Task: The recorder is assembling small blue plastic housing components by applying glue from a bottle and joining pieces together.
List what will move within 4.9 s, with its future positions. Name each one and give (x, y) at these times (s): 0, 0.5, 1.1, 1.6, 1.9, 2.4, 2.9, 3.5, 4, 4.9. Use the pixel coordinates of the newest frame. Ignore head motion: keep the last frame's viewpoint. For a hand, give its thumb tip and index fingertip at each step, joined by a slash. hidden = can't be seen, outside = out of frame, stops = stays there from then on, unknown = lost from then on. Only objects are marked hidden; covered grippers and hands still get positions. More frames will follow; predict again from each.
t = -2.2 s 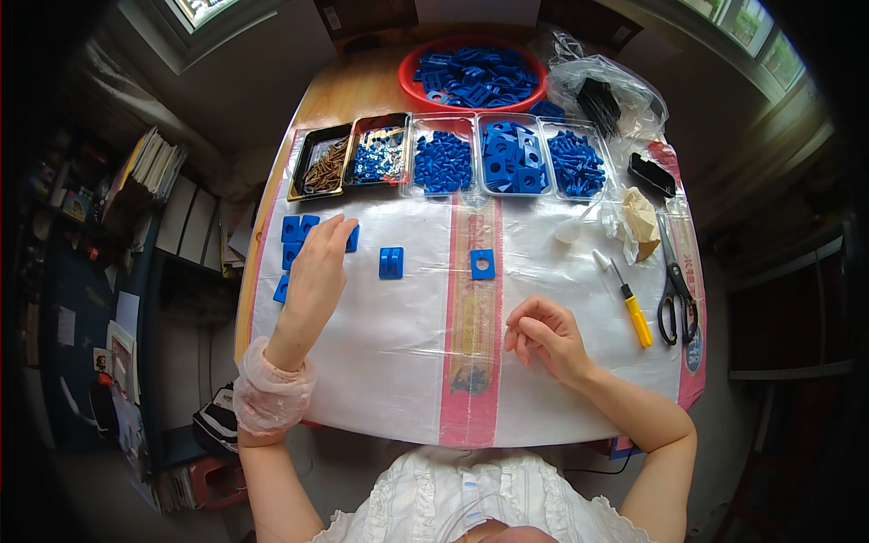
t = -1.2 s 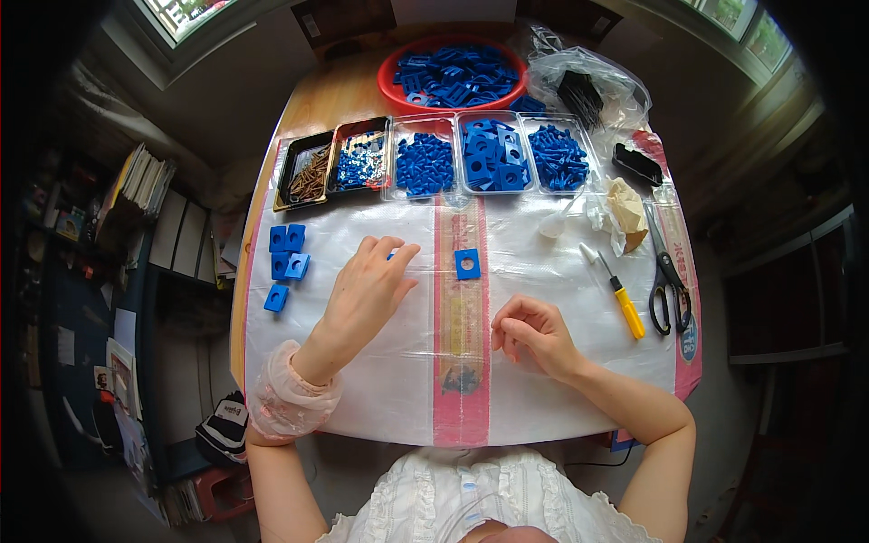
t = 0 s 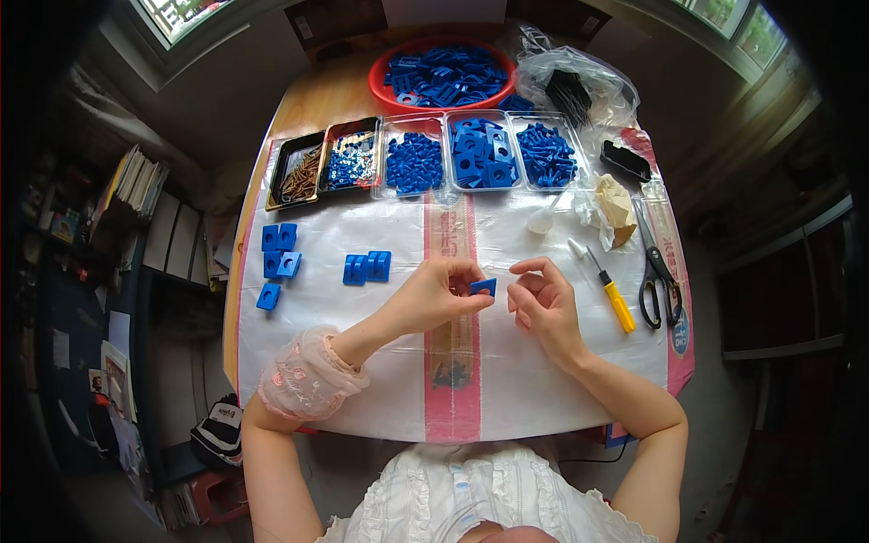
flat blue plate with round hole: (483, 288) (505, 292) (495, 294) (484, 286) (481, 286) (479, 284) stops
left hand: (487, 301)/(481, 296) (495, 291)/(507, 293) (482, 284)/(504, 297) (468, 277)/(491, 285) (466, 276)/(487, 286) (463, 275)/(484, 284) stops
right hand: (511, 288)/(511, 282) (519, 275)/(521, 287) (640, 401)/(678, 376) unknown

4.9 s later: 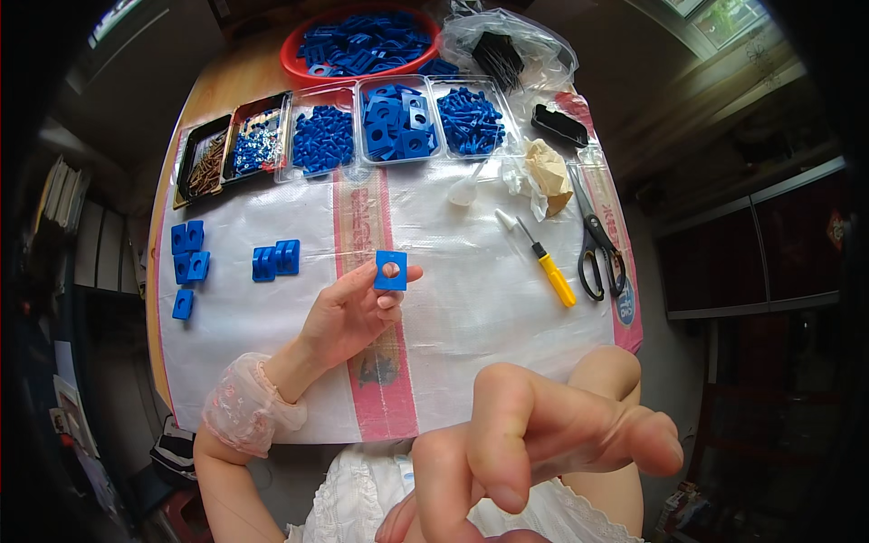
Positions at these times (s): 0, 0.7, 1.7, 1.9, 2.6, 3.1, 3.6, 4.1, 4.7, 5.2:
flat blue plate with round hole: (391, 270) (396, 269) (406, 271) (403, 273) (404, 290) (413, 277) (396, 261) (394, 258) (392, 260) (388, 254)
small white glue bottle: (463, 193) (463, 193) (463, 193) (463, 193) (463, 193) (463, 193) (463, 193) (470, 188) (506, 211) (516, 207)
left hand: (371, 261)/(399, 265) (374, 261)/(402, 265) (393, 274)/(412, 259) (394, 279)/(408, 264) (412, 306)/(388, 263) (410, 295)/(402, 270) (381, 259)/(404, 258) (378, 255)/(404, 255) (378, 252)/(404, 257) (369, 250)/(395, 252)
right hand: (687, 405)/(518, 493) (607, 335)/(453, 402) (544, 201)/(548, 188) (501, 217)/(508, 188) (506, 217)/(507, 200) (501, 216)/(510, 187) (467, 205)/(481, 179) (468, 200)/(483, 190) (517, 222)/(512, 215) (534, 209)/(524, 208)

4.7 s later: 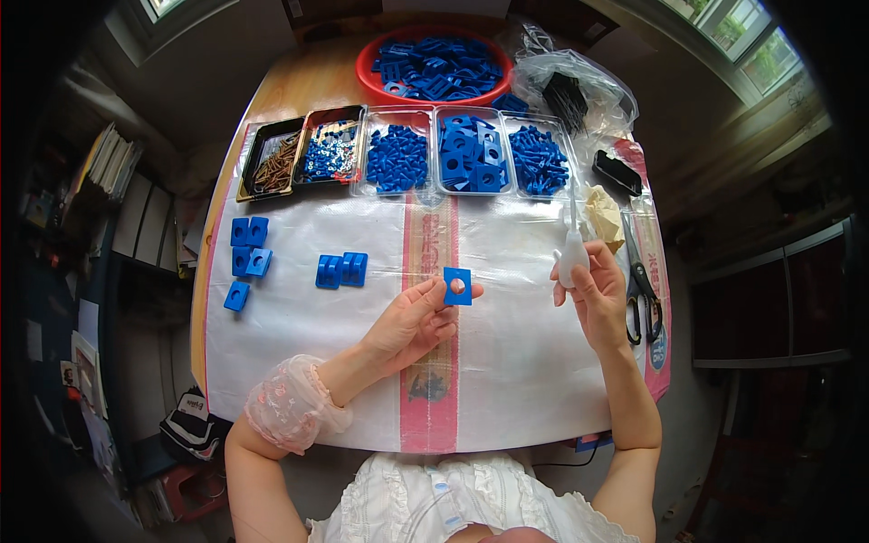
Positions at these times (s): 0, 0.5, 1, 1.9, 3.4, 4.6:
small white glue bottle: (573, 258) (581, 254) (570, 270) (563, 276) stops
right hand: (577, 267)/(572, 258) (593, 255)/(582, 253) (584, 259)/(573, 267) (574, 265)/(568, 274) stops

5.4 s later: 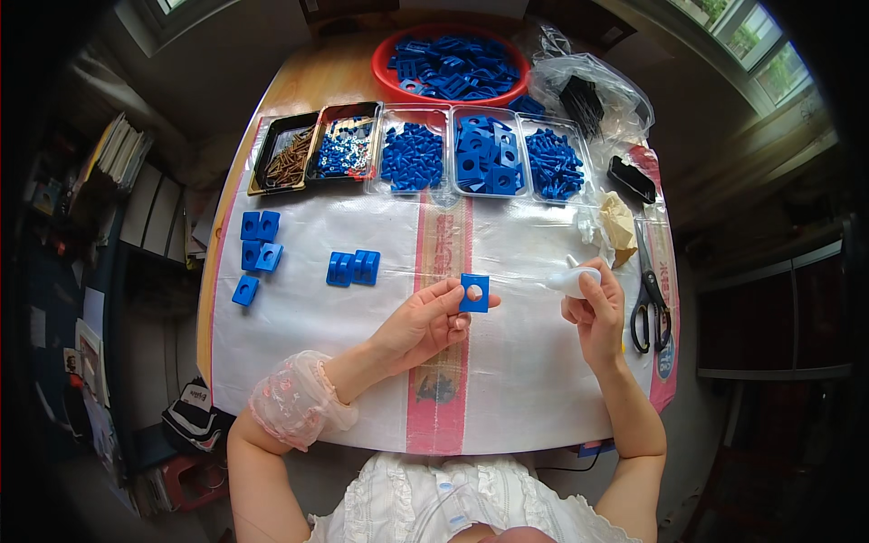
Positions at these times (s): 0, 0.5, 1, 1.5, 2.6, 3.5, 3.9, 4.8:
flat blue plate with round hole: (474, 293) (474, 293) (467, 285) (465, 284) (464, 284) (454, 269) stops
small white glue bottle: (577, 281) (577, 281) (593, 275) (588, 276) (588, 276) (583, 281) stops
left hand: (459, 283)/(478, 291) (458, 283)/(477, 291) (450, 275)/(471, 281) (448, 273)/(468, 281) (448, 273)/(466, 282) (438, 262)/(460, 265) (437, 264)/(451, 265) unknown
right hand: (586, 270)/(580, 282) (586, 271)/(579, 281) (603, 267)/(598, 275) (600, 265)/(593, 276) (602, 266)/(594, 274) (593, 270)/(588, 279) stops

